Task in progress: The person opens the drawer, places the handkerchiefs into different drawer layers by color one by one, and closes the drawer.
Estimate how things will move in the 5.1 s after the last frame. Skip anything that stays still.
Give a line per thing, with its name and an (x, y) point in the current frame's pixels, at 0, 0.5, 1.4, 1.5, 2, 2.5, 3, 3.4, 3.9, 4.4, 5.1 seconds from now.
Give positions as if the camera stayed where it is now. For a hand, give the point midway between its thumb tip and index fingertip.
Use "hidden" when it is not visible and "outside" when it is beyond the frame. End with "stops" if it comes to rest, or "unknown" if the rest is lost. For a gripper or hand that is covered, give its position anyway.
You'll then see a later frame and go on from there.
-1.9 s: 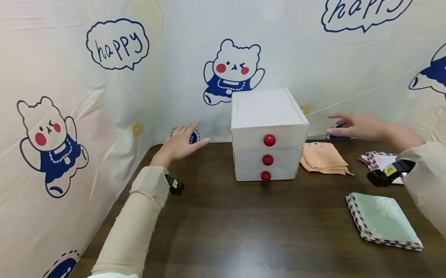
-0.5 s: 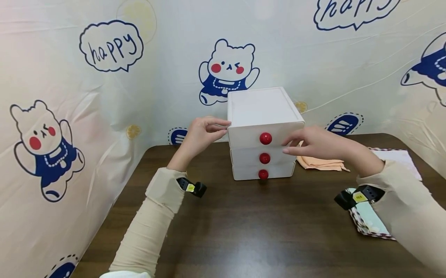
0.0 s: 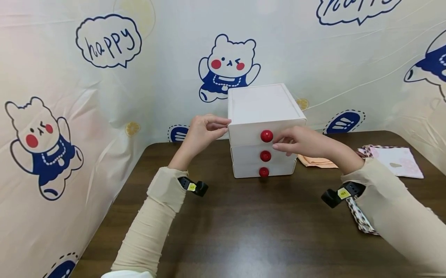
white top drawer with red knob: (267, 134) (266, 133) (267, 136) (268, 136) (269, 139) (270, 143) (271, 149) (274, 152) (275, 156) stops
right hand: (268, 148) (262, 143) (261, 143) (261, 145) (263, 153) (265, 163) (268, 176) (271, 185) (273, 196) (273, 200) (273, 200)

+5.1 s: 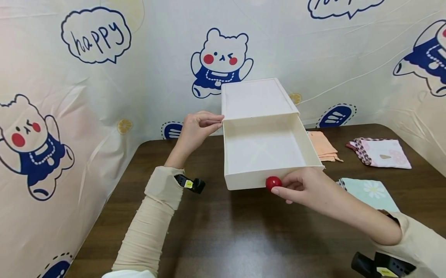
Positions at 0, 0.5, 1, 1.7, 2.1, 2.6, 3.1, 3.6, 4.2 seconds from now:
right hand: (268, 193) (280, 194) (298, 190) (325, 180) (326, 168) (326, 155) (324, 144) (321, 138) (323, 131)

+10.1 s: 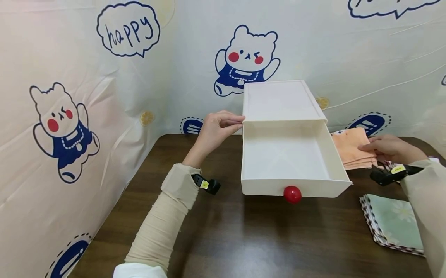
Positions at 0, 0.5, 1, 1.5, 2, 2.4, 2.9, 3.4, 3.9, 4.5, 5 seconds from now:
folded orange handkerchief: (353, 149) (356, 144) (360, 140) (365, 134) (369, 121) (373, 113) (382, 103) (380, 98) (375, 94) (361, 97) (354, 97)
right hand: (353, 150) (357, 145) (363, 137) (372, 125) (375, 115) (382, 104) (396, 94) (401, 86) (395, 84) (378, 88) (373, 88)

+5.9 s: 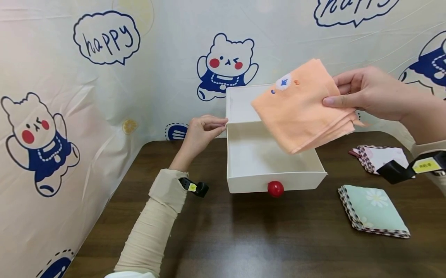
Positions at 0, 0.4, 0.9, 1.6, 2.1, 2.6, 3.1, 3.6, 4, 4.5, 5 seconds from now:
folded orange handkerchief: (303, 107) (294, 111) (288, 109) (277, 109) (271, 114) (268, 127) (267, 139) (265, 143) (267, 145) (265, 150) (267, 155)
right hand: (316, 99) (304, 104) (299, 101) (285, 100) (277, 103) (272, 115) (269, 128) (266, 134) (272, 138) (270, 144) (281, 142)

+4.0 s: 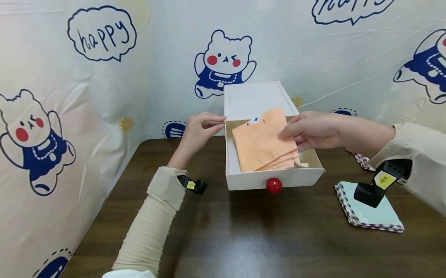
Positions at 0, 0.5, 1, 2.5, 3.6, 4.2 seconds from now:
folded orange handkerchief: (265, 142) (263, 147) (265, 152) stops
right hand: (270, 135) (268, 142) (280, 140) (308, 135) (328, 164) (323, 182)

